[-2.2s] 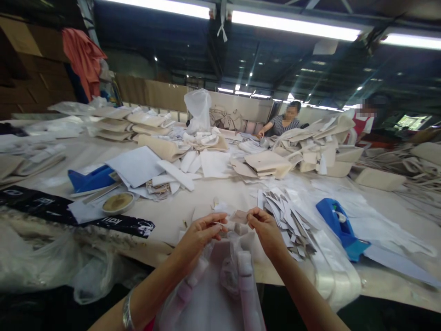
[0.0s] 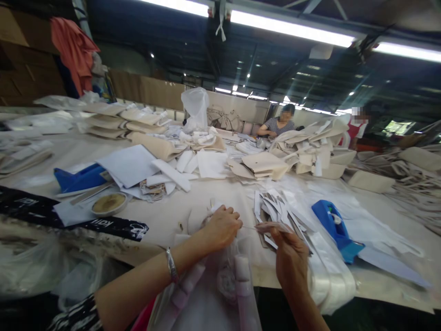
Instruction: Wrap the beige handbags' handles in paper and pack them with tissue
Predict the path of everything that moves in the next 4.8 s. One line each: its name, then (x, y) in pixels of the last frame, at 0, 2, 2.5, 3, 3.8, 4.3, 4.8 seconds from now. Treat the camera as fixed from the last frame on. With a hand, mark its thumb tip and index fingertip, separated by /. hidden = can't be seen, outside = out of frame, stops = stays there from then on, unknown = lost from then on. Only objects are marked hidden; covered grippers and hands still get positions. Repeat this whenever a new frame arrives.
beige handbag: (210, 285) (206, 268) (206, 268) (206, 268) (203, 304) (209, 272) (215, 234)
brown hang tag with string: (271, 227) (184, 207) stops
right hand: (271, 226)/(265, 225) outside outside (222, 289)/(211, 294) (250, 287)/(223, 293) (213, 316)/(224, 241) (183, 263)/(183, 235)

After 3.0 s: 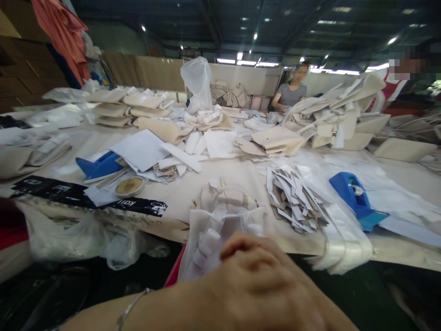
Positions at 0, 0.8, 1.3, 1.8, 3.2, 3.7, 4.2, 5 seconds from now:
beige handbag: (224, 230) (223, 264) (226, 238) (229, 207) (215, 196) (210, 193) (213, 204) (224, 207)
left hand: (248, 245)/(252, 248) (240, 272)/(224, 236) unknown
right hand: (240, 252)/(229, 257) (265, 252)/(240, 256) (233, 274)/(238, 212) (201, 232)/(198, 209) (203, 179)/(209, 175) (202, 183)/(206, 179) (207, 185)/(205, 184) (221, 197)/(216, 184)

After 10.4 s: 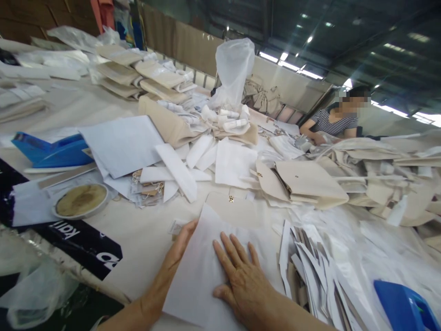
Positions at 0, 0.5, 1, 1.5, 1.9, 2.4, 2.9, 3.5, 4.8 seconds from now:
beige handbag: (227, 271) (216, 284) stops
white tissue paper sheet: (214, 271) (215, 266) (222, 276) (224, 276) (224, 275) (225, 276) (224, 277) (216, 276) (220, 283)
left hand: (201, 238)/(202, 221) (225, 275)/(244, 258) (221, 245)/(221, 237) (224, 252)/(218, 234) (223, 250)/(218, 235) (225, 251)/(218, 237) (222, 237)/(215, 238) (207, 224)/(209, 228) (219, 273)/(234, 261)
right hand: (212, 293)/(215, 245) (216, 288)/(214, 246) (235, 266)/(233, 242) (233, 266)/(241, 246) (233, 267)/(241, 245) (234, 269)/(242, 246) (246, 245)/(246, 248) (232, 276)/(224, 244) (229, 283)/(224, 286)

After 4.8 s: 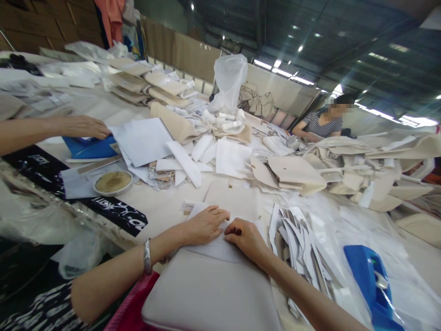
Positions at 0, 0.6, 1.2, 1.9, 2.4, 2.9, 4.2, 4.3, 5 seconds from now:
beige handbag: (217, 271) (217, 271) (217, 271) (217, 271) (221, 265) (213, 270) (212, 253) (214, 252) (217, 258)
white tissue paper sheet: (222, 236) (221, 238) (221, 237) (224, 236) (229, 236) (221, 236) (197, 231) (197, 230) (194, 229)
left hand: (221, 230)/(232, 222) (220, 231)/(233, 225) (219, 233)/(227, 231) (216, 252)/(227, 249) (215, 253)/(226, 247) (216, 254)/(227, 248) (218, 264)/(233, 262) (218, 264)/(233, 263) (219, 271)/(232, 269)
right hand: (229, 235)/(225, 237) (232, 233)/(226, 233) (239, 245)/(227, 249) (238, 232)/(229, 232) (230, 185)/(233, 184) (236, 194)/(238, 198) (236, 231)/(232, 228) (235, 234)/(231, 233) (238, 242)/(233, 246)

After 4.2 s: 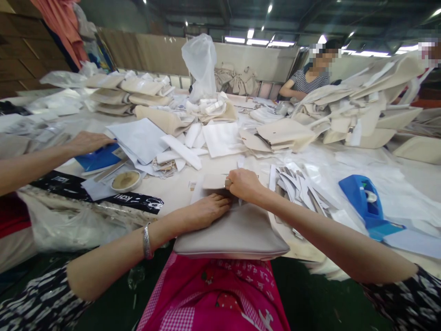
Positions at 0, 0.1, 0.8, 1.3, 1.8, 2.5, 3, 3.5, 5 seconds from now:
white tissue paper sheet: (203, 195) (204, 194) (200, 194) (215, 194) (200, 193) stops
right hand: (234, 185)/(232, 186) (234, 188)/(232, 189) (239, 194)/(236, 199) (234, 170)/(235, 170) (234, 192)/(231, 195) (238, 195)/(236, 202) (240, 204)/(234, 207) (237, 205)/(232, 204) (236, 200)/(235, 207)

